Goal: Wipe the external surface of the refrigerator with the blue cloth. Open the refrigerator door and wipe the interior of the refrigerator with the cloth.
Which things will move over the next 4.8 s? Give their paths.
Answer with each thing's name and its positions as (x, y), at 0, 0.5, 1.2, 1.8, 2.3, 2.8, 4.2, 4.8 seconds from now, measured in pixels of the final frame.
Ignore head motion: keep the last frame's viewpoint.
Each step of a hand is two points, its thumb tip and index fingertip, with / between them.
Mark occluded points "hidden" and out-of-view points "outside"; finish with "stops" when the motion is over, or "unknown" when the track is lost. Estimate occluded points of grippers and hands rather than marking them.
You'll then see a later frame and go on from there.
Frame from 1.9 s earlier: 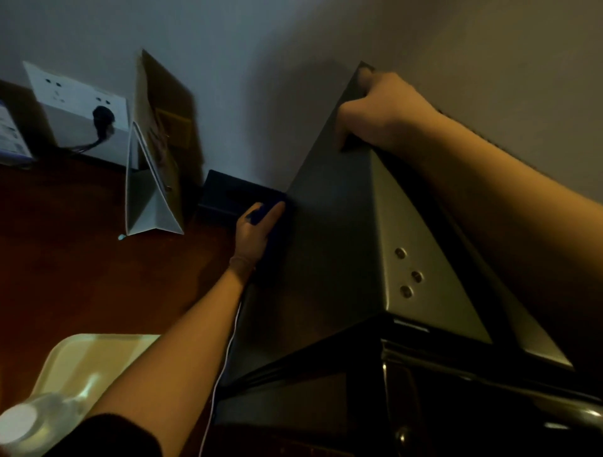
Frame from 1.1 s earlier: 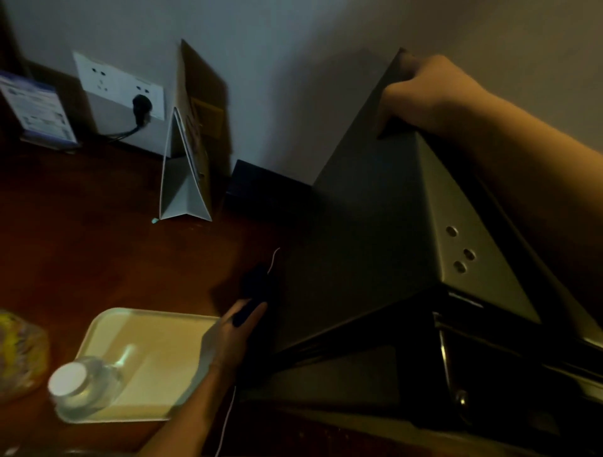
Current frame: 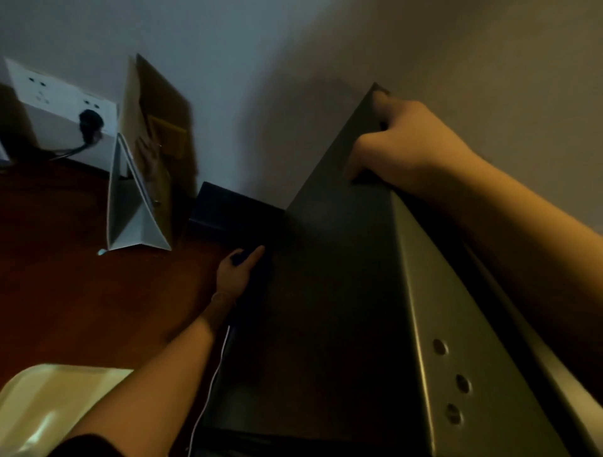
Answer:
blue cloth: (253, 269) (269, 227) (301, 394) outside hidden hidden hidden hidden
left hand: (264, 250)/(260, 259) (287, 205)/(274, 215) (349, 339)/(328, 334) (445, 455)/(376, 418) unknown
right hand: (341, 166)/(347, 132) (345, 157)/(368, 90) (368, 184)/(390, 137) outside/(524, 349) unknown

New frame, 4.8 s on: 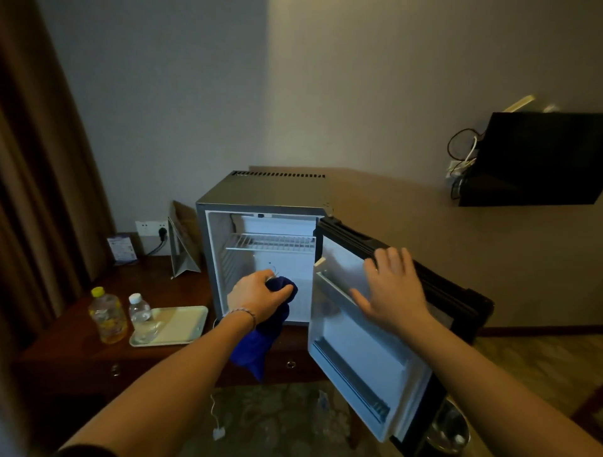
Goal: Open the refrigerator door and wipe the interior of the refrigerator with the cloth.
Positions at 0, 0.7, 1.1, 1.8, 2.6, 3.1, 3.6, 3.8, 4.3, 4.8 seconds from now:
blue cloth: (259, 335) (232, 298) (251, 290) (251, 311) (252, 312) (272, 301) (266, 299) (264, 291) (266, 293) (265, 300)
mini refrigerator door: (382, 337) (324, 314) stops
left hand: (291, 283)/(275, 289) (261, 277)/(252, 275) (272, 278)/(266, 275) (262, 297)/(260, 291) (261, 294)/(260, 296) (259, 302)/(255, 287) (257, 301)/(254, 299) (258, 302)/(254, 298) (259, 305)/(252, 303) (233, 313)/(226, 299)
right hand: (350, 290)/(368, 271) (265, 291)/(280, 277) (268, 285)/(285, 271) (249, 311)/(260, 286) (245, 319)/(251, 294) (271, 306)/(284, 292) (260, 300)/(263, 290) (259, 289)/(268, 291) (260, 292)/(271, 294) (262, 302)/(270, 293)

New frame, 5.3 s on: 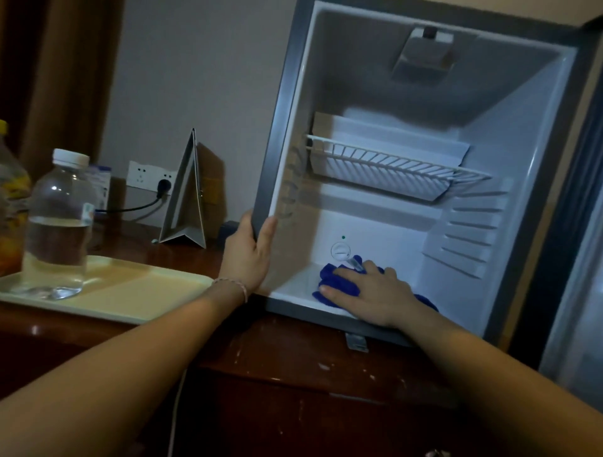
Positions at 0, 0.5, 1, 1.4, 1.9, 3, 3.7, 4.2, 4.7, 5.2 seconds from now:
blue cloth: (341, 285) (293, 263) (291, 280) (292, 288) (296, 263) (313, 271) (327, 302) (334, 271) (344, 283) (350, 293)
left hand: (274, 218)/(266, 214) (265, 219)/(267, 228) (269, 215)/(260, 218) (266, 216)/(260, 233) (267, 218)/(271, 238) (268, 218)/(265, 246) (267, 216)/(263, 241) (267, 219)/(264, 247) stops
right hand: (323, 289)/(334, 269) (279, 257)/(286, 251) (275, 274)/(282, 269) (278, 277)/(287, 276) (278, 260)/(297, 270) (300, 268)/(307, 275) (318, 298)/(323, 295) (321, 270)/(335, 278) (332, 283)/(344, 292) (340, 290)/(345, 287)

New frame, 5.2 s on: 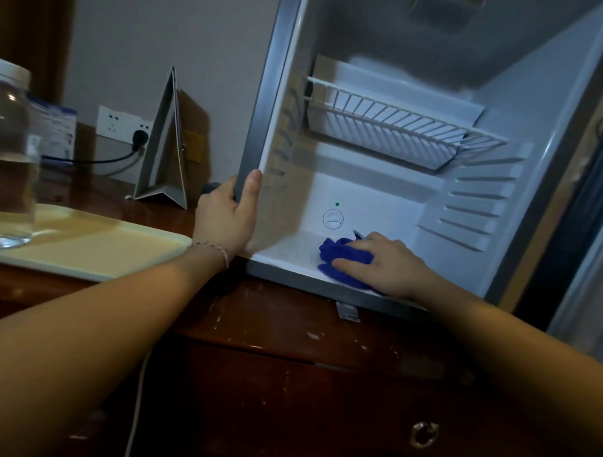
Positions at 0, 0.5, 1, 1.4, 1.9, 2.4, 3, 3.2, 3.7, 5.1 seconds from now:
blue cloth: (343, 261) (356, 245) (367, 259) (375, 278) (359, 249) (370, 263) (288, 241) (288, 240) (290, 236) (318, 205)
left hand: (256, 172)/(250, 206) (256, 173)/(250, 208) (255, 171)/(249, 206) (256, 171)/(251, 205) (255, 171)/(252, 205) (257, 170)/(252, 205) (231, 167)/(252, 200) (232, 167)/(250, 185) (240, 157)/(260, 191) (249, 154)/(265, 186)
right hand: (333, 257)/(338, 255) (345, 241)/(358, 249) (356, 258)/(369, 265) (368, 271)/(377, 271) (346, 246)/(357, 244) (359, 263)/(369, 258) (259, 237)/(268, 233) (253, 233)/(265, 214) (256, 233)/(266, 222) (309, 181)/(313, 175)

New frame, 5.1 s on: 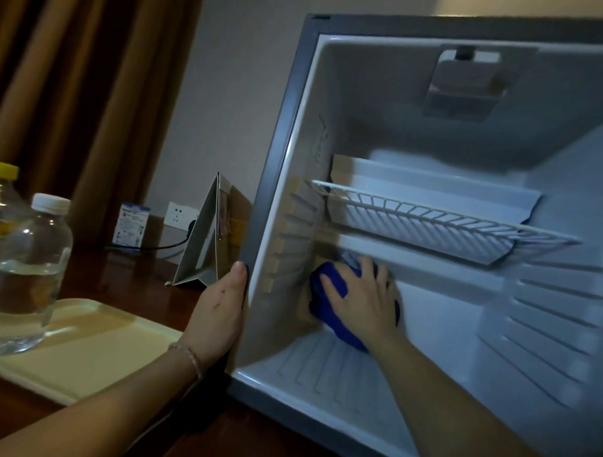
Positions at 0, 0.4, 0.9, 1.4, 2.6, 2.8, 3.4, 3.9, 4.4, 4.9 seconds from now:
blue cloth: (339, 303) (341, 303) (409, 333) (358, 307) (403, 338) (381, 329) (395, 338) (384, 335) (374, 315) (365, 314)
left hand: (238, 262)/(265, 290) (237, 263)/(264, 291) (239, 264)/(265, 292) (239, 266)/(257, 293) (237, 263)/(239, 312) (238, 264)/(240, 310) (237, 265)/(251, 301) (237, 263)/(246, 305) (239, 267)/(249, 307) (236, 267)/(244, 307)
right hand: (327, 277)/(336, 268) (321, 296)/(334, 287) (417, 307)/(433, 309) (348, 284)/(362, 282) (410, 326)/(425, 318) (377, 314)/(389, 304) (398, 329)/(413, 319) (383, 312)/(392, 316) (389, 241)/(403, 235) (352, 253)/(375, 237)

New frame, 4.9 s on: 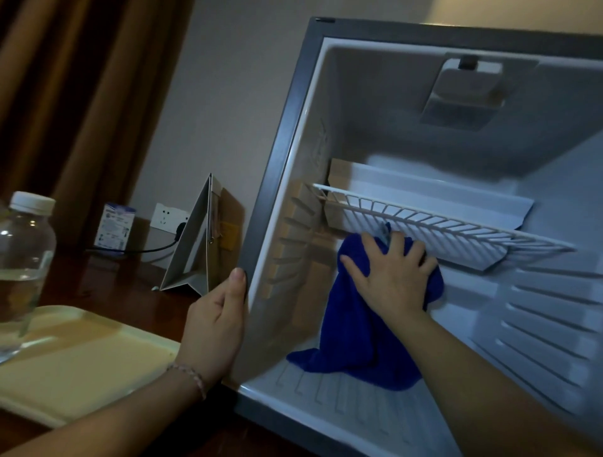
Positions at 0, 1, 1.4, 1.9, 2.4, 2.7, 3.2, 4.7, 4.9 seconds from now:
blue cloth: (363, 320) (362, 316) (376, 320) (340, 307) (350, 311) (361, 313) (320, 303) (362, 309) (387, 314)
right hand: (350, 258)/(372, 242) (350, 272)/(365, 254) (393, 259)/(418, 248) (333, 242)/(355, 236) (367, 256)/(389, 246) (387, 250)/(407, 253) (321, 234)/(339, 232) (363, 251)/(382, 242) (410, 262)/(430, 260)

